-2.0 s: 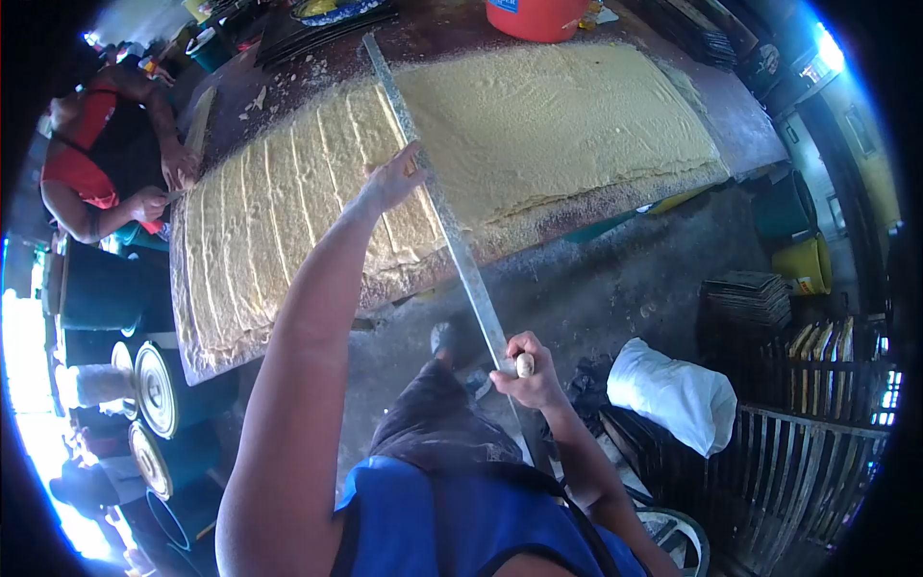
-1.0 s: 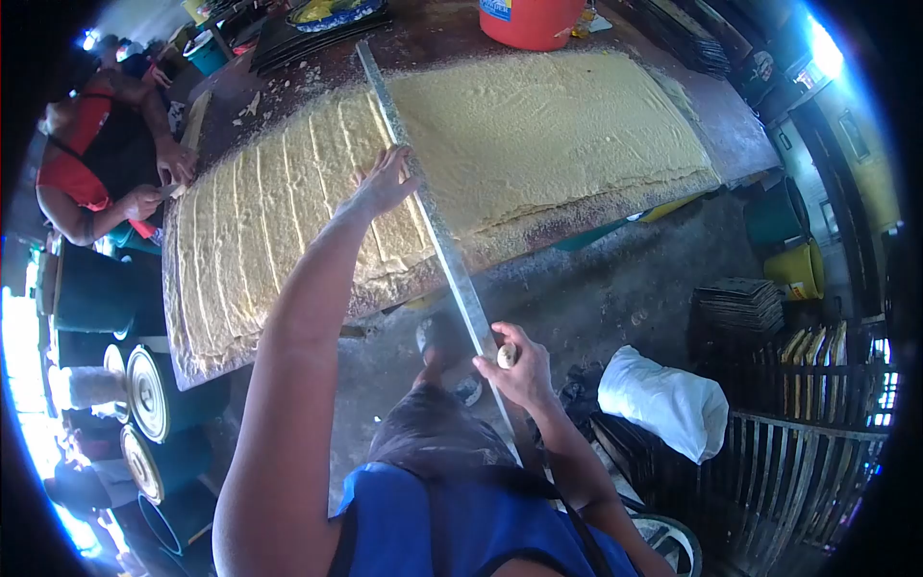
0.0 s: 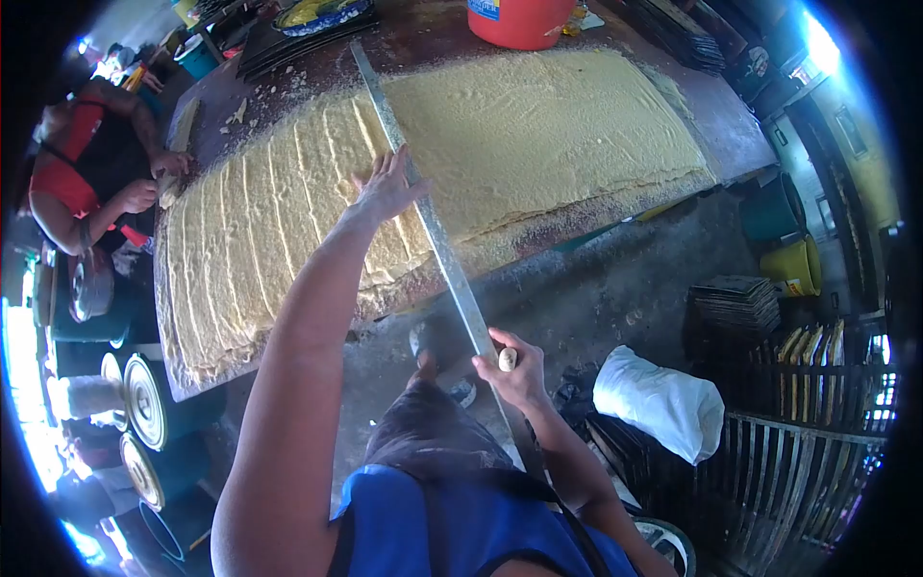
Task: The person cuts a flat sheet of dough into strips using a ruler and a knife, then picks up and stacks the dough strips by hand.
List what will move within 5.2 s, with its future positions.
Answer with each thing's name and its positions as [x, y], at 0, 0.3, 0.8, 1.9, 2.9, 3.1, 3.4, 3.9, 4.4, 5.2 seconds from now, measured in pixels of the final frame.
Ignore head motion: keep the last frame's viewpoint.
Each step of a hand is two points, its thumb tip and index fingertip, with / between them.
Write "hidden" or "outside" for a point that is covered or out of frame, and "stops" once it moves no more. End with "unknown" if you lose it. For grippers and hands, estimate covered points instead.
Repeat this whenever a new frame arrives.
long metal ruler: [443, 254] [445, 254] [444, 254] [440, 242] [408, 166] [409, 173] [430, 214] [411, 272] [433, 344] [440, 349]
white-handled knife: [508, 358] [507, 356] [507, 354] [594, 259] [390, 93] [396, 111] [449, 202] [567, 391] [718, 529] [705, 545]
right hand: [476, 359]/[491, 329] [477, 359]/[490, 329] [475, 357]/[489, 329] [635, 319]/[655, 274] [387, 115]/[402, 119] [394, 138]/[411, 146] [442, 240]/[462, 252] [536, 440]/[545, 438] [728, 559]/[726, 563] [714, 575]/outside

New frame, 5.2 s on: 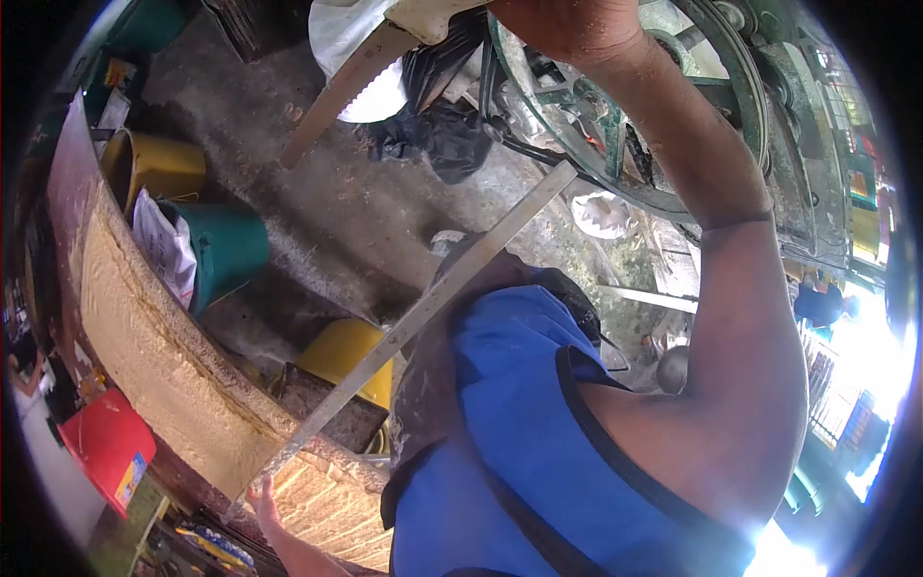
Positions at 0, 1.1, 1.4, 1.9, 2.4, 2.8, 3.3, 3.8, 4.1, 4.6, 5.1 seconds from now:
long metal ruler: [381, 355] [384, 358] [372, 372] [286, 450] [258, 486] [258, 488] [270, 469] [287, 443] [288, 436] [270, 458] [269, 446]
white-handled knife: [404, 25] [308, 72] [187, 181] [178, 515] [227, 544] [235, 523] [264, 487] [306, 451] [310, 393] [314, 383] [310, 374]
left hand: [272, 476]/[251, 479] [269, 476]/[249, 484] [272, 474]/[252, 484] [265, 477]/[247, 492] [268, 481]/[247, 495] [262, 478]/[249, 487] [269, 478]/[251, 492] [267, 477]/[247, 497] [252, 469]/[252, 491] [242, 471]/[236, 497] [238, 459]/[235, 484]
right hand: outside outside [157, 49]/[187, 43] [147, 541]/[146, 505] [235, 541]/[228, 536] [246, 520]/[243, 516] [287, 487]/[281, 483] [339, 450]/[334, 434] [327, 408]/[307, 401] [341, 397]/[300, 401] [335, 391]/[298, 390]

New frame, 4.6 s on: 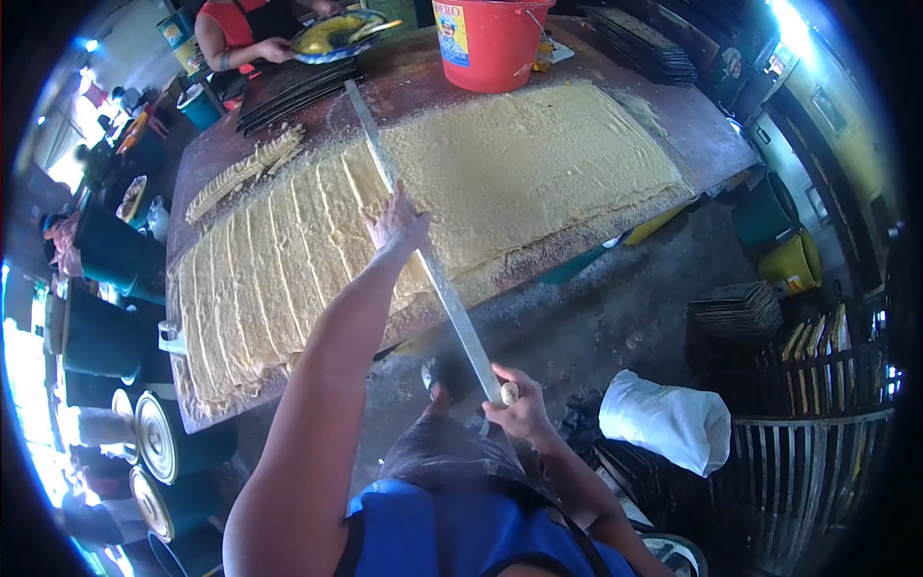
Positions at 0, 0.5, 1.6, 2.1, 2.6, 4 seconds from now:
long metal ruler: [438, 280] [447, 283] [458, 276] [459, 275] [460, 273] [434, 218]
white-handled knife: [509, 392] [514, 387] [526, 368] [520, 367] [523, 363] [423, 163]
left hand: [424, 218]/[394, 180] [435, 220]/[404, 186] [442, 217]/[417, 178] [446, 215]/[417, 180] [443, 212]/[415, 175] [435, 232]/[416, 176]
right hand: [485, 406]/[495, 365] [490, 402]/[499, 363] [504, 372]/[514, 346] [495, 373]/[507, 344] [498, 367]/[510, 338] [423, 185]/[436, 192]

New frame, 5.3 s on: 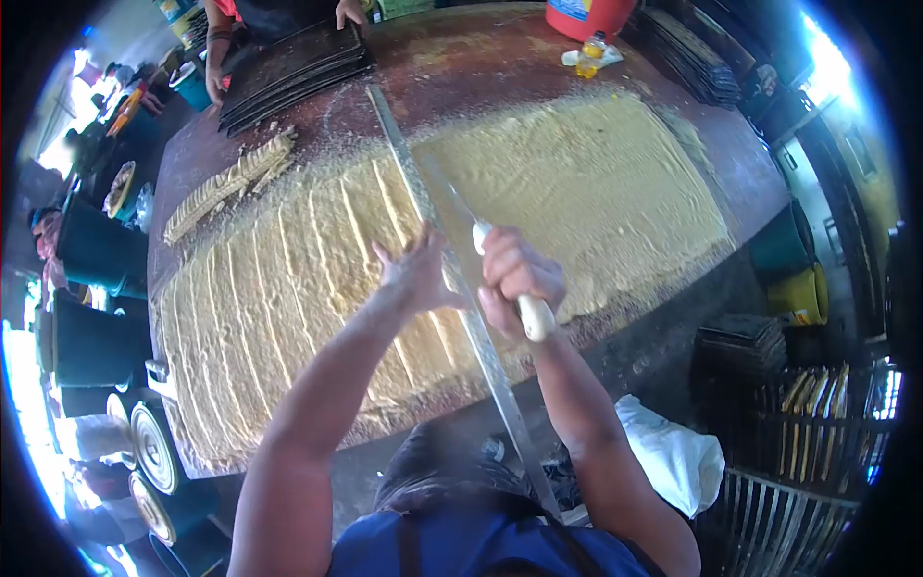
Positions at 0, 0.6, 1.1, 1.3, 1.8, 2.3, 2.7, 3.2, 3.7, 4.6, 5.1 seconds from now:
long metal ruler: [464, 300] [457, 292] [476, 325] [484, 341] [488, 355] [503, 368] [520, 361] [519, 362] [518, 364] [535, 355] [516, 331]
white-handled knife: [482, 234] [451, 237] [541, 453] [562, 502] [584, 499] [573, 485] [583, 478] [579, 479] [582, 480] [588, 464] [627, 445]
left hand: [465, 312]/[439, 228] [469, 305]/[441, 233] [466, 312]/[442, 237] [466, 304]/[450, 246] [475, 297]/[450, 254] [488, 286]/[453, 241] [503, 283]/[471, 237] [504, 283]/[473, 236] [488, 283]/[471, 232] unknown
right hand: [478, 284]/[505, 293] [448, 274]/[465, 285] [540, 493]/[556, 499] [558, 533]/[574, 540] [564, 504]/[579, 495] [545, 498]/[559, 463] [554, 493]/[568, 457] [553, 490]/[567, 456] [557, 485]/[570, 457] [564, 474]/[577, 441] [606, 444]/[625, 430]

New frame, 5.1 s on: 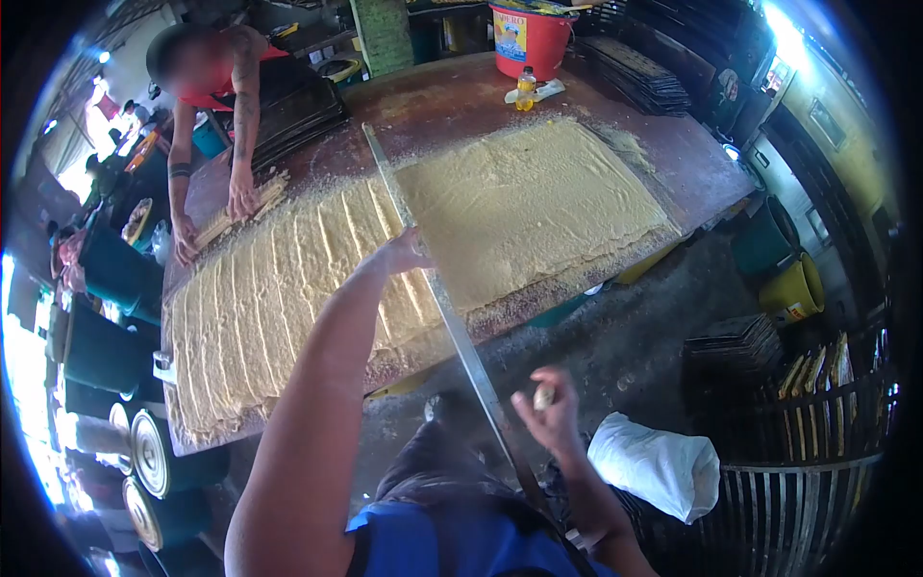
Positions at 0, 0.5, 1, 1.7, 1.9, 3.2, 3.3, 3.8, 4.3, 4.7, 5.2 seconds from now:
long metal ruler: [447, 313] [432, 275] [436, 286] [442, 300] [447, 311] [418, 251] [423, 257] [443, 303] [446, 322] [439, 392] [431, 379]
white-handled knife: [542, 397] [447, 184] [398, 178] [496, 374] [528, 424] [415, 210] [427, 238] [509, 405] [571, 467] [644, 490] [656, 550]
right hand: [519, 396]/[536, 380] [444, 225]/[469, 221] [395, 199]/[410, 202] [496, 425]/[516, 434] [530, 472]/[551, 479] [413, 237]/[425, 242] [425, 269]/[440, 276] [508, 451]/[527, 459] [548, 464]/[564, 468] [631, 491]/[637, 496] [652, 541]/[653, 548]

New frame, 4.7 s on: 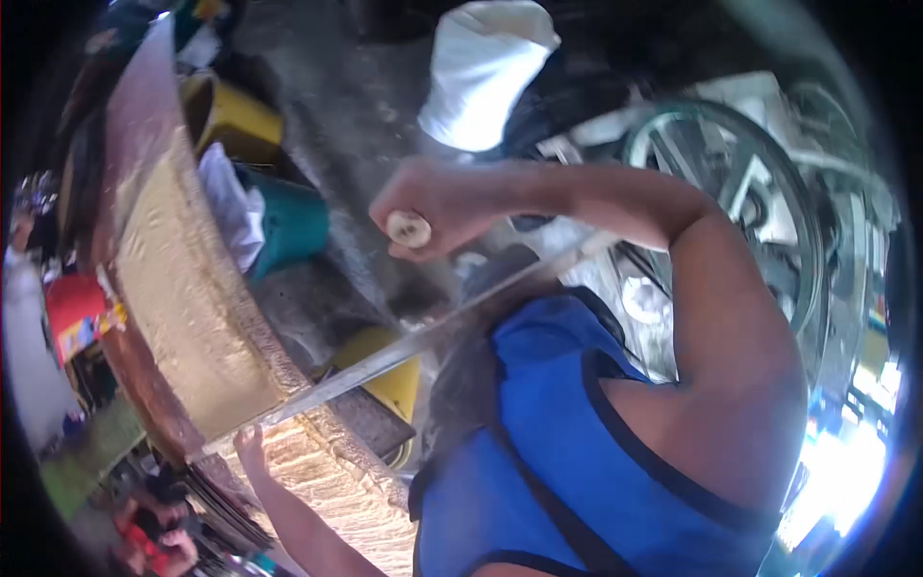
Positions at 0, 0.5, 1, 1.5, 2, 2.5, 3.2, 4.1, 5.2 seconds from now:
long metal ruler: [382, 361] [374, 364] [369, 367] [371, 367] [370, 366] [371, 368] [297, 405] [265, 406] [266, 401]
white-handled knife: [408, 229] [546, 170] [566, 158] [581, 163] [584, 173] [580, 174] [363, 351] [350, 346] [330, 351]
left hand: [257, 423]/[239, 426] [254, 427]/[233, 428] [254, 428]/[235, 422] [251, 428]/[234, 423] [245, 423]/[232, 422] [247, 426]/[232, 424] [255, 413]/[243, 423] [239, 404]/[223, 420] [237, 406]/[221, 417]
right hand: [403, 259]/[418, 239] [517, 191]/[537, 179] [533, 172]/[551, 164] [548, 173]/[569, 167] [548, 185]/[571, 178] [546, 189]/[561, 179] [373, 379]/[353, 357] [367, 369]/[329, 357] [340, 374]/[314, 359]

